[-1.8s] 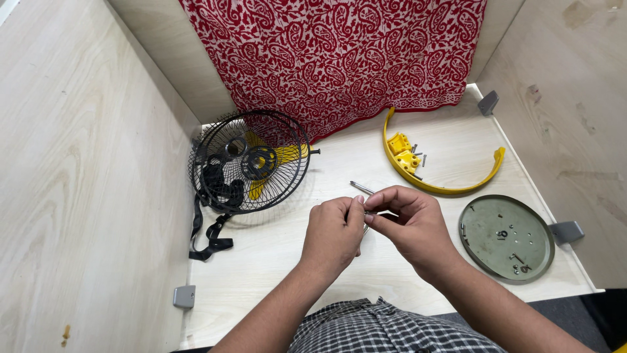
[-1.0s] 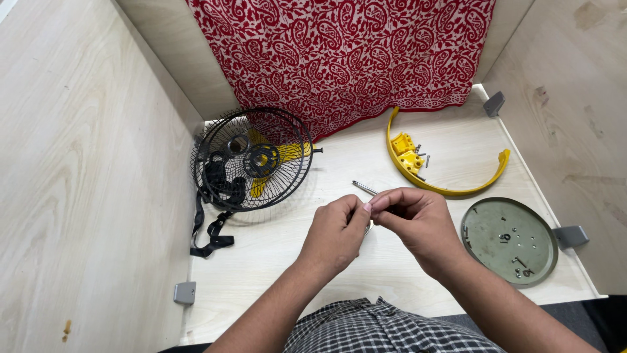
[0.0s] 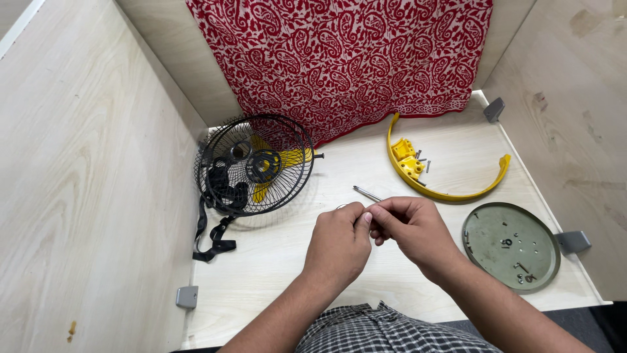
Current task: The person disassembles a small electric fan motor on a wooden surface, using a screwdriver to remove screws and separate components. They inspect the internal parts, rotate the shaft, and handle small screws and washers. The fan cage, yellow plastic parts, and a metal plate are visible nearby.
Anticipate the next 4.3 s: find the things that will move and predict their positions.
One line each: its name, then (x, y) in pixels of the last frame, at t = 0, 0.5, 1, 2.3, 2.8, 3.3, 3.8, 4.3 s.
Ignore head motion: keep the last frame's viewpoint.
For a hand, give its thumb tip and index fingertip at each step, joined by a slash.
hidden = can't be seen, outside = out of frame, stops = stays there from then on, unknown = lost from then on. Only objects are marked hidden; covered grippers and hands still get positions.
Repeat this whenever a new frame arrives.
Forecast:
small metal screw with washers: (368, 213) (369, 213) (368, 215) (363, 225) (371, 222) (367, 222) (360, 222) (364, 228)
left hand: (368, 212)/(366, 228) (369, 217)/(370, 232) (368, 218)/(373, 228) (359, 225)/(359, 245) (370, 225)/(369, 239) (358, 223)/(361, 240) (353, 217)/(357, 230) (360, 229)/(361, 245)
right hand: (372, 210)/(364, 216) (374, 213)/(364, 218) (376, 215)/(365, 217) (368, 225)/(361, 229) (374, 217)/(366, 222) (373, 211)/(362, 214) (364, 221)/(358, 208) (372, 229)/(366, 225)

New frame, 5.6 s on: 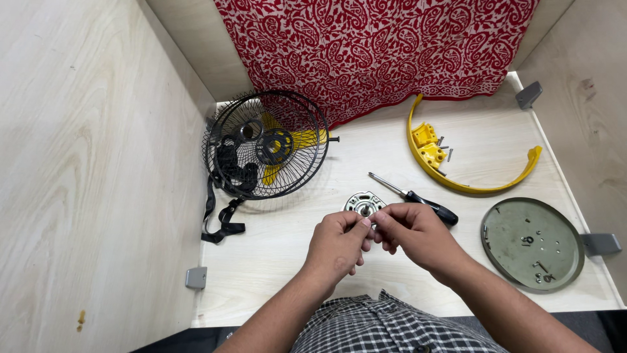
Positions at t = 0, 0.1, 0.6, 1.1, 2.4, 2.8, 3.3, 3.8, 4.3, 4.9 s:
small metal screw with washers: (371, 219) (372, 220) (370, 220) (379, 220) (380, 213) (374, 211) (371, 214) (379, 213) (383, 206) (385, 219)
left hand: (366, 223)/(373, 239) (364, 224)/(371, 241) (364, 222)/(369, 240) (385, 225)/(356, 203) (382, 213)/(360, 240) (372, 216)/(369, 216) (365, 205)/(362, 224) (385, 220)/(375, 221) (381, 197)/(371, 236) (381, 214)/(372, 233)
right hand: (377, 217)/(368, 227) (376, 218)/(370, 224) (375, 219)/(367, 216) (381, 217)/(379, 213) (382, 211)/(381, 209) (379, 211)/(379, 207) (378, 216)/(379, 212) (389, 210)/(390, 208) (389, 209)/(389, 208) (389, 222)/(389, 217)

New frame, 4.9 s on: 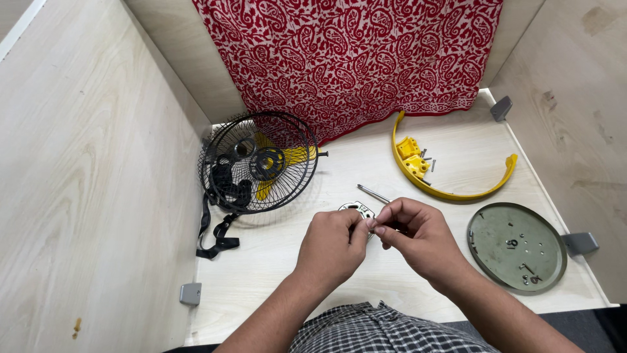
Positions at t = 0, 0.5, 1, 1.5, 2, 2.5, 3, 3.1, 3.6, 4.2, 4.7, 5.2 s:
left hand: (368, 222)/(361, 241) (380, 237)/(369, 229) (368, 232)/(364, 242) (374, 216)/(366, 251) (372, 238)/(373, 239) (369, 230)/(366, 235) (367, 222)/(363, 252) (365, 219)/(366, 242) (370, 227)/(370, 242) (362, 222)/(367, 219) (375, 226)/(377, 237) (367, 232)/(371, 234)

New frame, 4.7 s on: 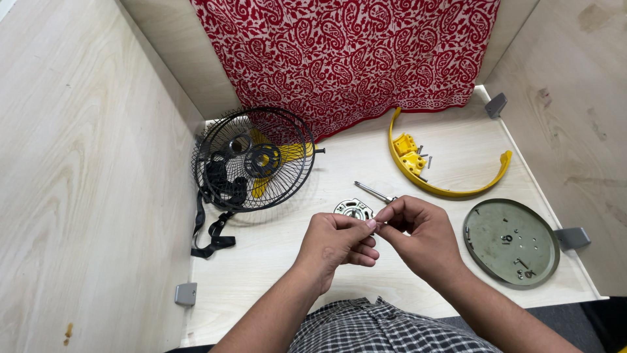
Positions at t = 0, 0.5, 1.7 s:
left hand: (372, 223)/(374, 233) (364, 229)/(368, 230) (363, 220)/(368, 222)

